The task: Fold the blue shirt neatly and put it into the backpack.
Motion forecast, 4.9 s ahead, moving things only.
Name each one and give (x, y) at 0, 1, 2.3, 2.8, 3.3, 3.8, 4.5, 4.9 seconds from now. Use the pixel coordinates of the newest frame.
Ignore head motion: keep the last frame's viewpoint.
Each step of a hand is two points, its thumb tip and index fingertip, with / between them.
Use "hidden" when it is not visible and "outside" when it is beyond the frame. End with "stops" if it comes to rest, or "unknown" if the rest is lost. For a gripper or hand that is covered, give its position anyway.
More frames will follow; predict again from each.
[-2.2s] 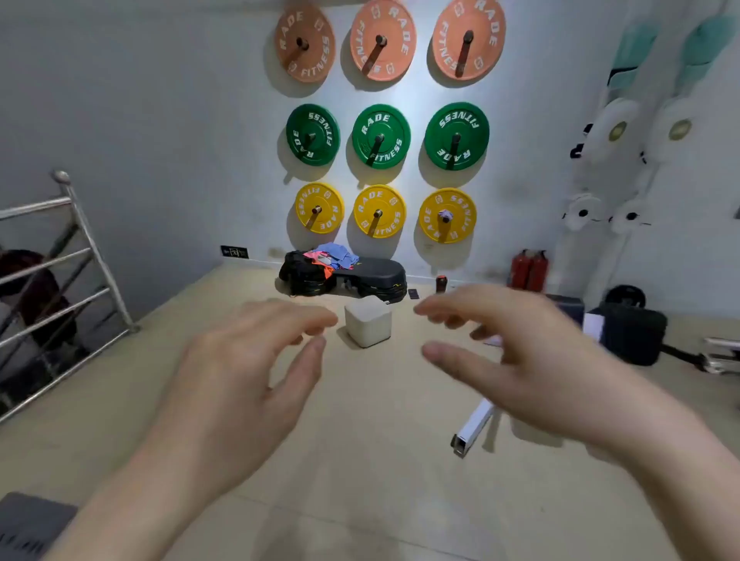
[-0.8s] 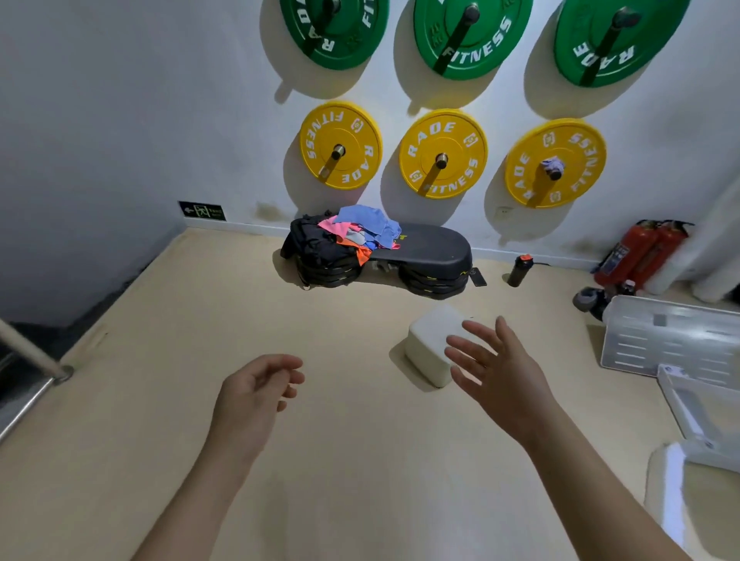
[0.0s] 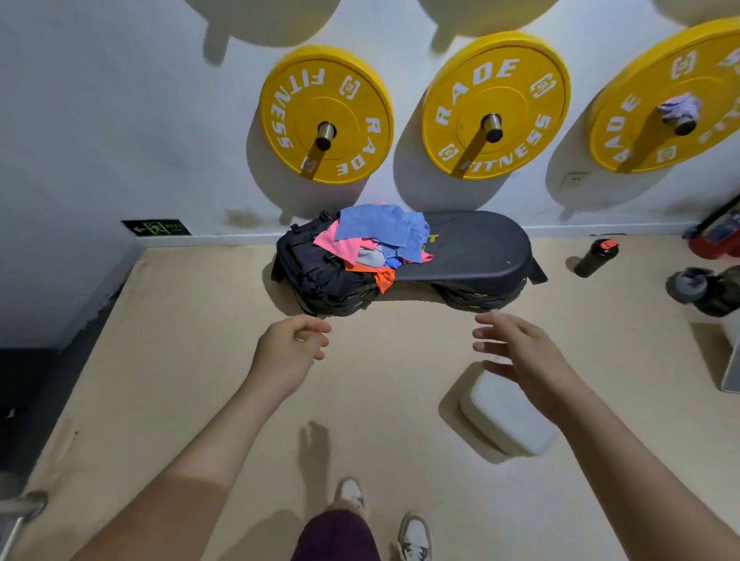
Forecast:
blue T-shirt with pink seams: hidden hidden (374, 202) (374, 202) (374, 202) (382, 231) (414, 207) (477, 232)
periwinkle blue towel: (372, 224) (372, 224) (324, 250) (306, 234) (287, 256) (287, 256) hidden hidden
periwinkle blue towel: (413, 237) (413, 237) (391, 223) (350, 202) (333, 206) (339, 224) stops
pink towel: (338, 244) (338, 244) (315, 235) (321, 253) stops
left hand: (316, 338)/(330, 330) (364, 226)/(366, 222) (341, 244)/(342, 233) (343, 208)/(345, 204) (349, 222)/(349, 213) (365, 230)/(364, 230) (404, 193)/(397, 185) (453, 191)/(458, 193)
right hand: (491, 312)/(473, 321) (424, 187)/(412, 199) (384, 232)/(397, 227) (364, 206)/(360, 203) (392, 241)/(392, 222) (394, 219)/(391, 220) (423, 159)/(423, 163) (503, 169)/(498, 165)

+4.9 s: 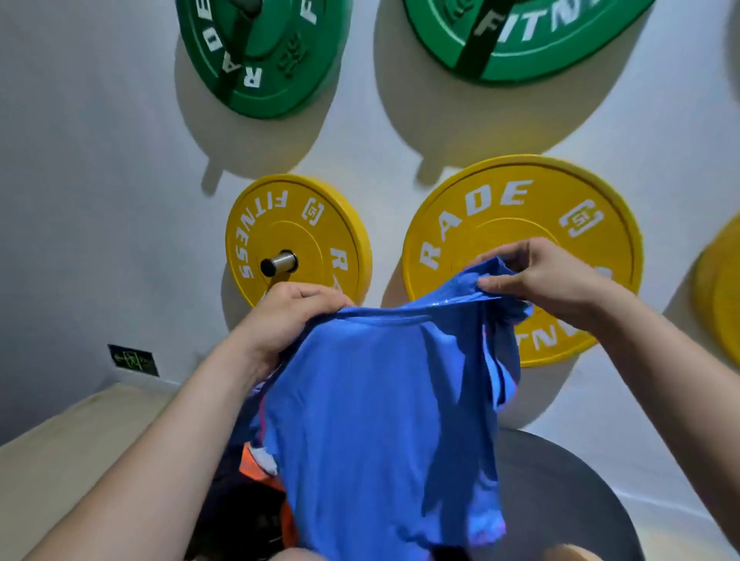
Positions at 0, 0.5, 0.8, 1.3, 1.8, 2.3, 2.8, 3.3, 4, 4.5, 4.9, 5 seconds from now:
blue T-shirt with pink seams: (387, 416) (516, 427) (478, 415) (576, 496) outside outside (500, 434) (481, 463) (483, 459) (484, 452) (494, 447) (502, 448)
left hand: (347, 304)/(357, 309) (392, 370)/(409, 377) (393, 299)/(401, 298) (397, 407)/(409, 372) (555, 428)/(562, 446) (466, 492)/(458, 480) (426, 341)/(406, 353) (425, 427)/(421, 428) (426, 413)/(418, 415) (428, 409)/(429, 409) (577, 500)/(587, 478) (577, 515)/(584, 491)
right hand: (474, 284)/(461, 274) (538, 264)/(529, 260) (564, 259)/(578, 295) (575, 314)/(576, 320) (699, 321)/(716, 341) outside (566, 351)/(603, 376) (541, 459)/(550, 451) (558, 417)/(566, 428) (558, 437)/(579, 447) (612, 476)/(609, 466) (620, 472)/(613, 461)

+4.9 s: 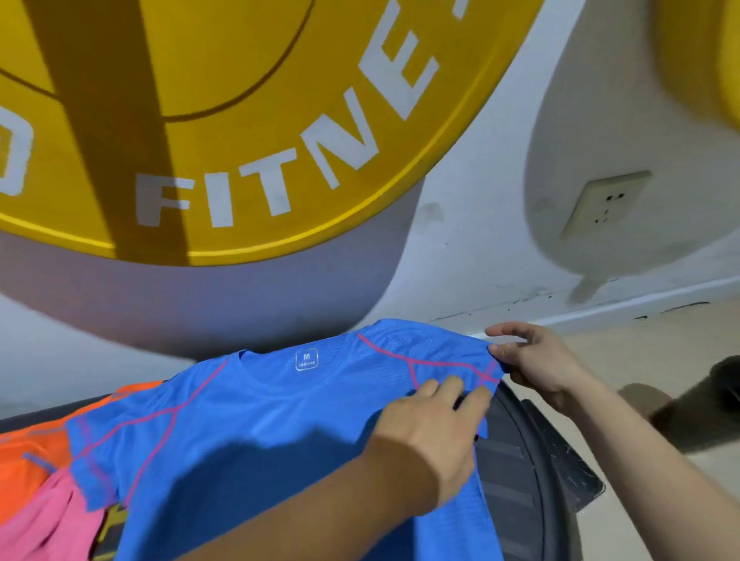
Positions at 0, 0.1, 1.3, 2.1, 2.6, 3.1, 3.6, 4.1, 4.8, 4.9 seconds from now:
blue T-shirt with pink seams: (301, 451) (310, 448) (300, 477) (238, 485) (253, 490) (271, 471) (248, 499) (264, 480) outside outside
left hand: (464, 444)/(472, 395) (466, 462)/(468, 412) (81, 468)/(96, 401) (93, 464)/(79, 488) (115, 479)/(83, 459) (89, 465)/(42, 442) (135, 496)/(176, 446) (104, 497)/(118, 469) outside outside
right hand: (495, 353)/(487, 338) (503, 341)/(492, 328) (221, 401)/(215, 361) (122, 389)/(122, 383) (129, 415)/(123, 377) (129, 452)/(139, 407) (74, 395)/(101, 396) (197, 357)/(173, 352) (440, 482)/(442, 457) outside/(523, 525)

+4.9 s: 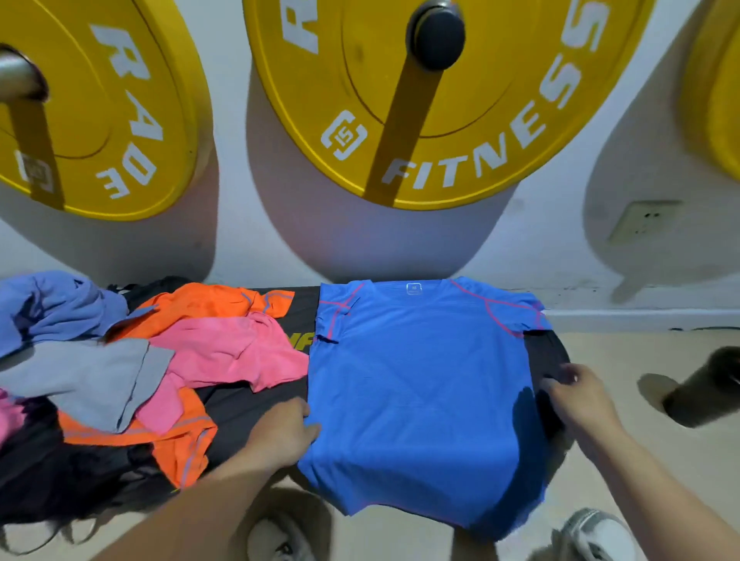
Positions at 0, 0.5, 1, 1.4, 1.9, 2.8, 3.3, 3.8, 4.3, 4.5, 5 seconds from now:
blue T-shirt with pink seams: (425, 393) (430, 399) (434, 391) (418, 367) (405, 361) (416, 391) (416, 391) (416, 391) (419, 403) stops
left hand: (316, 423)/(307, 416) (298, 412)/(299, 419) (345, 400)/(355, 386) (535, 327)/(536, 310) (527, 303)/(520, 318) (363, 314)/(359, 308) (361, 309)/(355, 298) (316, 491)/(311, 478) (329, 534)/(318, 541) (328, 515)/(331, 525) (271, 544)/(264, 542)
right hand: (535, 383)/(546, 380) (560, 419)/(566, 434) (578, 377)/(577, 392) (539, 304)/(542, 317) (535, 277)/(536, 268) (474, 287)/(479, 270) (487, 278)/(493, 260) (562, 483)/(580, 469) (544, 535)/(544, 536) (567, 507)/(558, 512) (629, 555)/(633, 555)

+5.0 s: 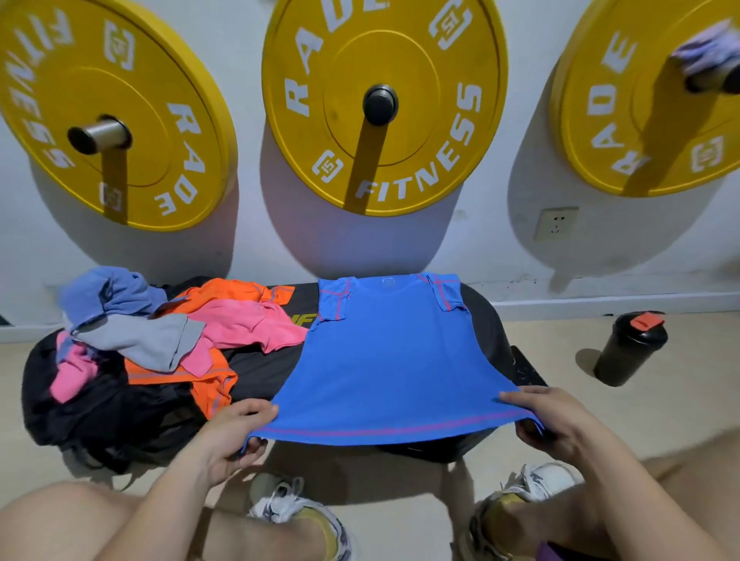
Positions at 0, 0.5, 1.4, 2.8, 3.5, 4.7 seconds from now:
blue T-shirt with pink seams: (391, 364) (394, 363) (394, 371) (395, 356) (399, 375) (402, 383)
left hand: (280, 410)/(275, 412) (246, 389)/(253, 394) (311, 284)/(308, 295) (314, 367)/(312, 373) (298, 362)/(289, 367) (367, 285)/(364, 287)
right hand: (496, 399)/(500, 401) (537, 374)/(525, 370) (457, 265)/(462, 278) (471, 356)/(479, 361) (483, 347)/(494, 358) (394, 282)/(403, 282)

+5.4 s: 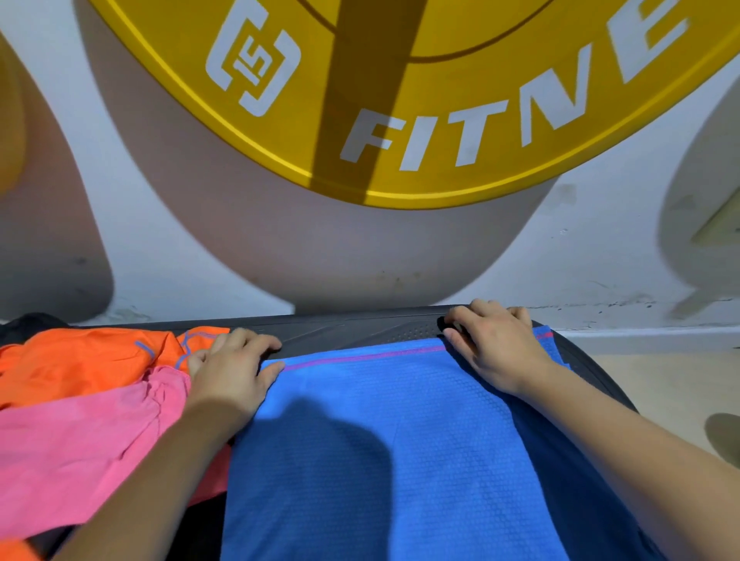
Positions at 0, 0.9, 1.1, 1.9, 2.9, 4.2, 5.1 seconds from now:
blue T-shirt with pink seams: (399, 451) (413, 503) (417, 515) (421, 521) outside (370, 554) outside
left hand: (277, 358)/(278, 349) outside outside outside outside outside outside
right hand: (447, 326)/(451, 324) (619, 458)/(616, 427) (592, 448)/(606, 450) (568, 419)/(595, 403) (382, 413)/(371, 399) (477, 542)/(488, 524) outside

